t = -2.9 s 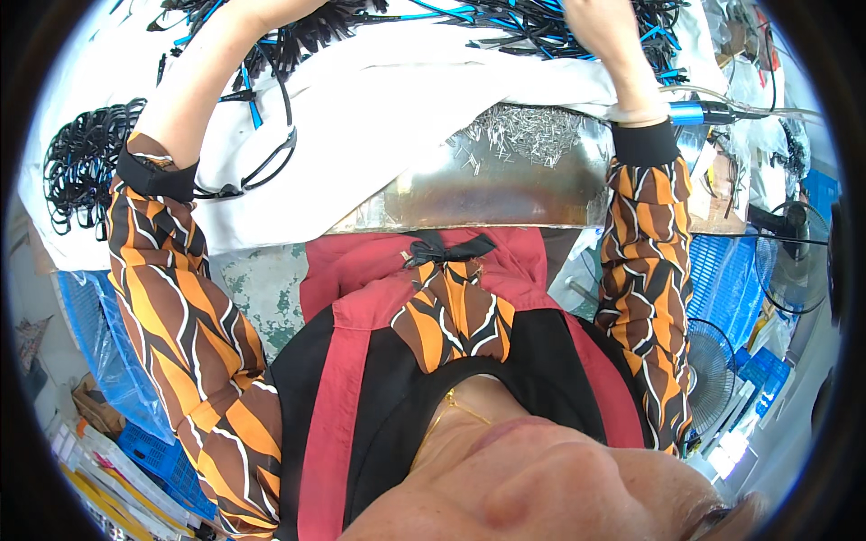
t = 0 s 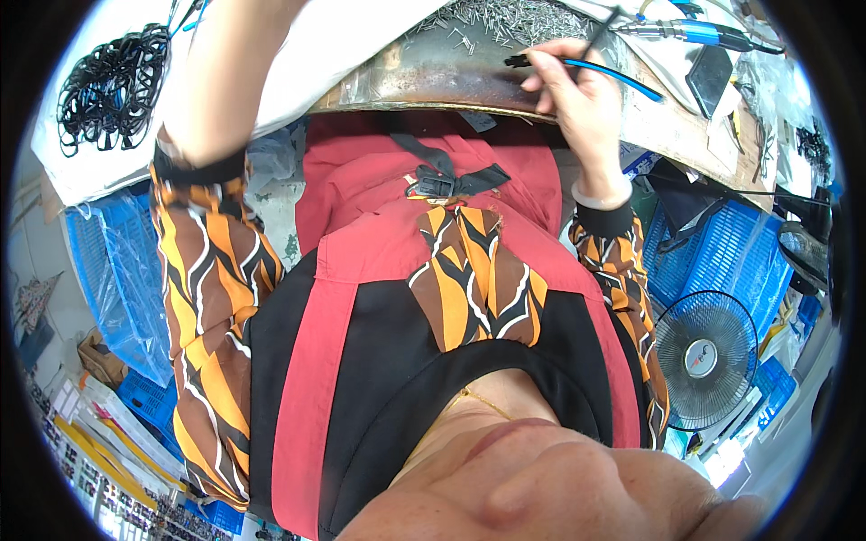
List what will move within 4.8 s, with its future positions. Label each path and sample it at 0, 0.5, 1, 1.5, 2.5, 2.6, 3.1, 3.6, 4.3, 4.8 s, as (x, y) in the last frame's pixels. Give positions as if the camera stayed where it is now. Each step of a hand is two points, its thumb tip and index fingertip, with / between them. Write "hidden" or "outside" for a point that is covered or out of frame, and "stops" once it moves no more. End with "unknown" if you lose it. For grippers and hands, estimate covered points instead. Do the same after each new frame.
blue and black electric screwdriver: (701, 32) (701, 32) (701, 32) (701, 32) hidden hidden (716, 53) (679, 51) (675, 42) (693, 72)
black eyeglass frame front: hidden (443, 153) (446, 151) (422, 84) (433, 104) (413, 93) (374, 77) (446, 177) (453, 163) (453, 165)
blue and black temple arm: (589, 66) (577, 68) (553, 50) (374, 49) (424, 79) (429, 78) (457, 73) (482, 69) (469, 60) (467, 58)
blue and black temple arm: (598, 35) (588, 49) (541, 38) (579, 76) (514, 50) (511, 55) (487, 93) (293, 141) (297, 133) (301, 139)
left hand: outside (452, 80)/(503, 127) (452, 82)/(504, 131) (441, 87)/(398, 62) (452, 119)/(404, 93) (418, 103)/(374, 67) outside (492, 119)/(509, 149) (486, 100)/(511, 132) (487, 102)/(515, 134)
right hand: (529, 54)/(530, 51) (524, 56)/(526, 53) (487, 54)/(494, 55) (538, 61)/(537, 52) (504, 34)/(505, 16) (555, 16)/outside (694, 4)/(694, 3) outside outside (682, 15)/(688, 4)

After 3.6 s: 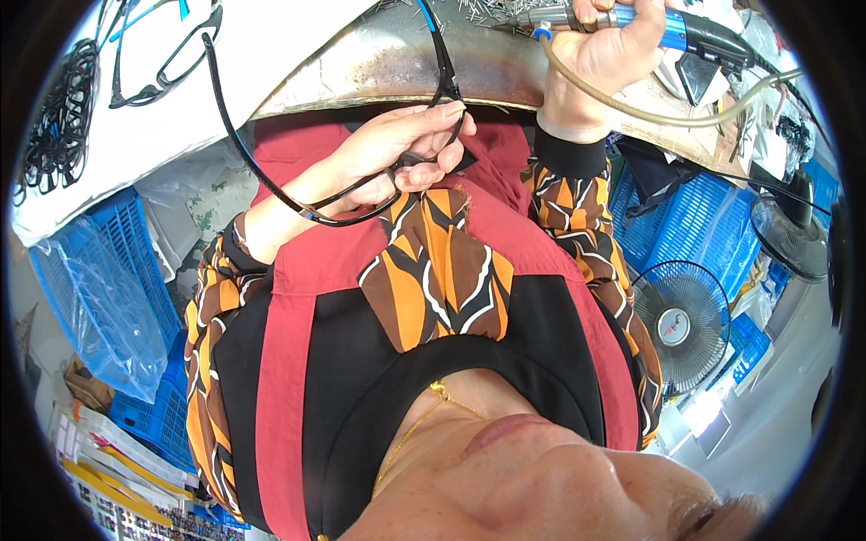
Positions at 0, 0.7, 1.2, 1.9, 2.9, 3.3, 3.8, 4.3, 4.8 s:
blue and black electric screwdriver: (660, 27) (658, 19) (682, 54) (623, 39) (627, 4) (634, 7) (607, 7) (647, 16) (601, 7)
black eyeglass frame front: (402, 162) (409, 148) (409, 151) (403, 151) (379, 114) (382, 115) (389, 116) (391, 114) (390, 108)
blue and black temple arm: (438, 43) (424, 34) (422, 33) (412, 32) (459, 250) (470, 251) (476, 254) (478, 255) (486, 244)
blue and black temple arm: (235, 141) (239, 132) (244, 138) (236, 143) (513, 112) (518, 114) (517, 118) (523, 116) (512, 119)
left hand: (450, 97)/(470, 128) (443, 78)/(472, 111) (445, 80)/(476, 113) (439, 74)/(473, 114) (416, 124)/(415, 110) (422, 131)/(421, 121) (428, 134)/(427, 130) (429, 141)/(427, 139) (414, 136)/(412, 135)

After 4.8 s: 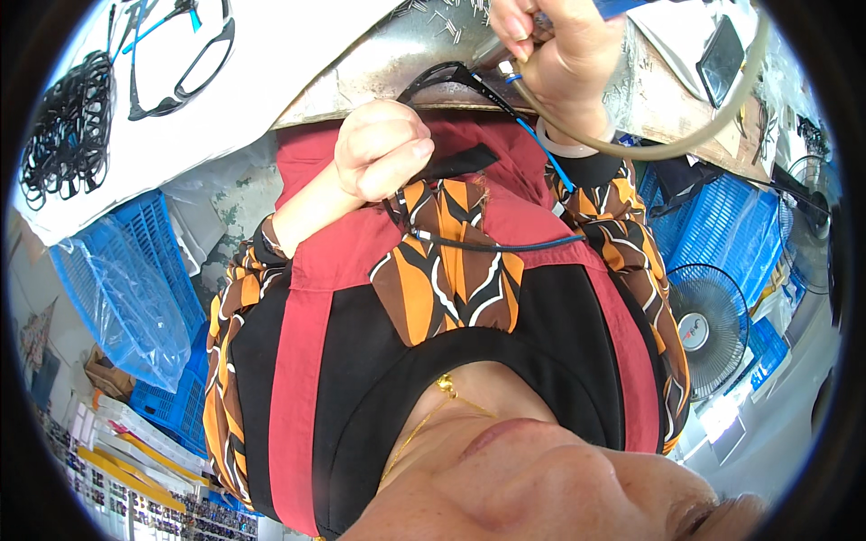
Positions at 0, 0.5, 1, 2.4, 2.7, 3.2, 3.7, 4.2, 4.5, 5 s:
blue and black electric screwdriver: (612, 7) (690, 16) (729, 32) stops
black eyeglass frame front: (403, 115) (201, 213) (179, 46) hidden hidden hidden hidden hidden hidden hidden
black eyeglass frame front: hidden hidden hidden hidden hidden (416, 158) (436, 151) (378, 118) (404, 88) (401, 83)
blue and black temple arm: hidden hidden hidden outside (495, 230) (573, 37) (552, 42) (489, 56) (443, 70) (445, 78)
blue and black temple arm: hidden hidden hidden hidden (491, 185) (555, 46) (525, 54) (654, 92) (571, 56) (562, 19)
left hand: (429, 141)/(424, 143) (271, 211)/(192, 172) (234, 33)/(199, 22) unknown
right hand: outside (708, 11)/(743, 25) unknown

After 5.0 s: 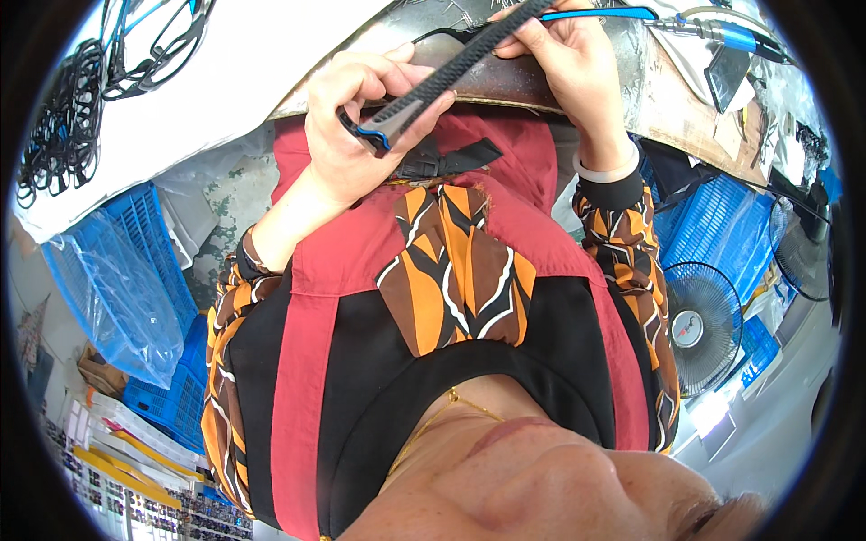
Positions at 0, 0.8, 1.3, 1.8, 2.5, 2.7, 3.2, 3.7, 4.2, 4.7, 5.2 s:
blue and black electric screwdriver: (735, 37) (735, 37) (729, 20) (708, 21) (712, 77) (696, 75) (677, 47) (676, 11) (695, 10) (696, 8) outside
black eyeglass frame front: (406, 74) (432, 74) (325, 53) (427, 172) (433, 151) (436, 151) (431, 142) (399, 111) (400, 120) stops
blue and black temple arm: (453, 70) (451, 67) (459, 48) (466, 30) (444, 29) (441, 30) (449, 25) (490, 251) (492, 254) (504, 263) (502, 231)
blue and black temple arm: (575, 15) (567, 29) (559, 44) (248, 168) (255, 124) (258, 125) (259, 121) (541, 118) (539, 116) (540, 120) (521, 140)
left hand: (443, 107)/(382, 76) (463, 98)/(410, 83) outside (482, 97)/(502, 131) (470, 81)/(502, 116) (471, 77)/(503, 114) (468, 65)/(497, 105) (432, 115)/(432, 96) (447, 132)/(443, 129) (455, 155)/(454, 145) (444, 135)/(438, 142)

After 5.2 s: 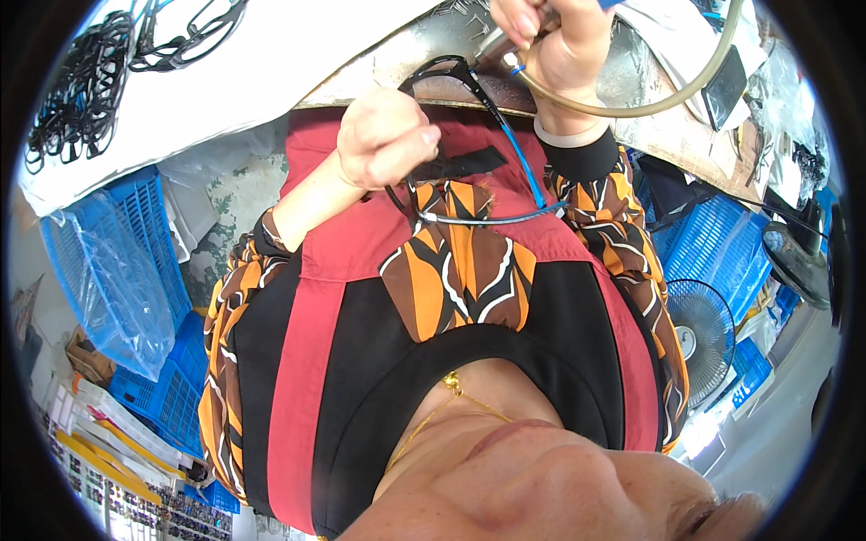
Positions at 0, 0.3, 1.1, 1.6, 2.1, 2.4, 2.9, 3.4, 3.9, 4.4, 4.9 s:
blue and black electric screwdriver: (595, 5) (696, 33) (729, 55) stops
black eyeglass frame front: (403, 119) (322, 111) (220, 6) hidden hidden hidden hidden hidden hidden hidden hidden
black eyeglass frame front: hidden hidden hidden hidden hidden hidden hidden (352, 188) (436, 139) (437, 133) (396, 93)
blue and black temple arm: (492, 220) (468, 157) hidden hidden hidden hidden hidden hidden hidden hidden hidden
blue and black temple arm: (511, 138) (429, 19) hidden hidden hidden hidden hidden hidden hidden hidden hidden
blue and black temple arm: hidden hidden hidden hidden hidden outside (492, 184) (668, 93) (579, 49) (513, 36) (521, 57)
blue and black temple arm: hidden hidden hidden hidden hidden outside (448, 148) (673, 117) (550, 40) (532, 39) (640, 43)
left hand: (443, 133)/(437, 135) (397, 205)/(345, 103) (271, 9)/outside outside outside unknown
right hand: outside (664, 2)/outside unknown

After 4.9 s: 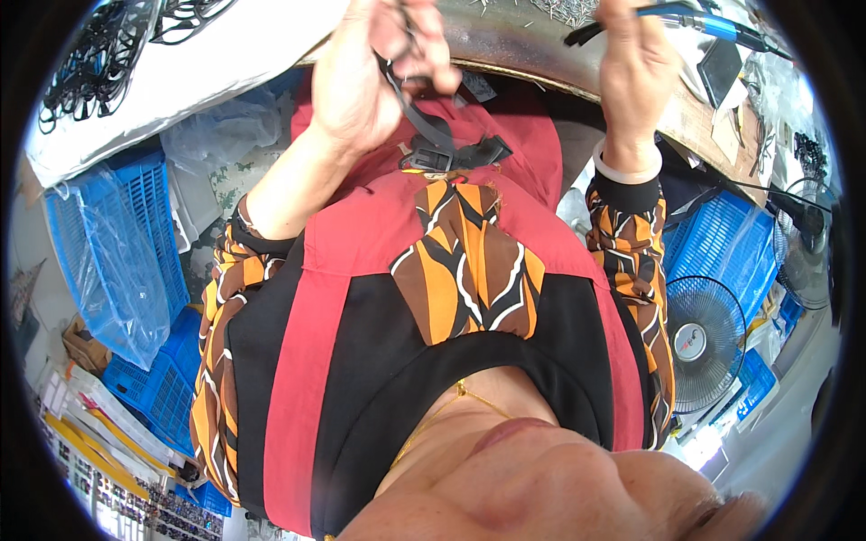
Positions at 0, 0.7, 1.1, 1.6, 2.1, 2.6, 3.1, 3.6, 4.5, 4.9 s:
blue and black electric screwdriver: (720, 28) (720, 28) (720, 28) (714, 19) (693, 37) (710, 65) (699, 74) (661, 49) (669, 2) outside
black eyeglass frame front: (392, 65) (441, 71) (431, 69) (360, 35) (434, 145) (444, 129) (447, 131) (440, 137) (407, 85) (406, 86)
blue and black temple arm: (520, 36) (533, 68) (468, 64) (476, 47) (484, 31) (471, 26) (467, 26) (461, 33) (480, 219) (483, 224)
blue and black temple arm: (636, 14) (570, 24) (542, 19) (566, 54) (263, 116) (281, 83) (279, 89) (278, 108) (538, 92) (536, 99)
left hand: outside/(427, 8) (464, 100)/(416, 66) (459, 97)/(412, 64) outside (487, 81)/(504, 118) (484, 71)/(508, 102) (487, 72)/(511, 106) (484, 72)/(508, 110) (442, 93)/(444, 76) (446, 104)/(445, 84)
right hand: outside (526, 4)/(539, 2) outside outside outside (694, 24)/(710, 21) (665, 33)/(692, 20) (580, 2)/outside outside outside

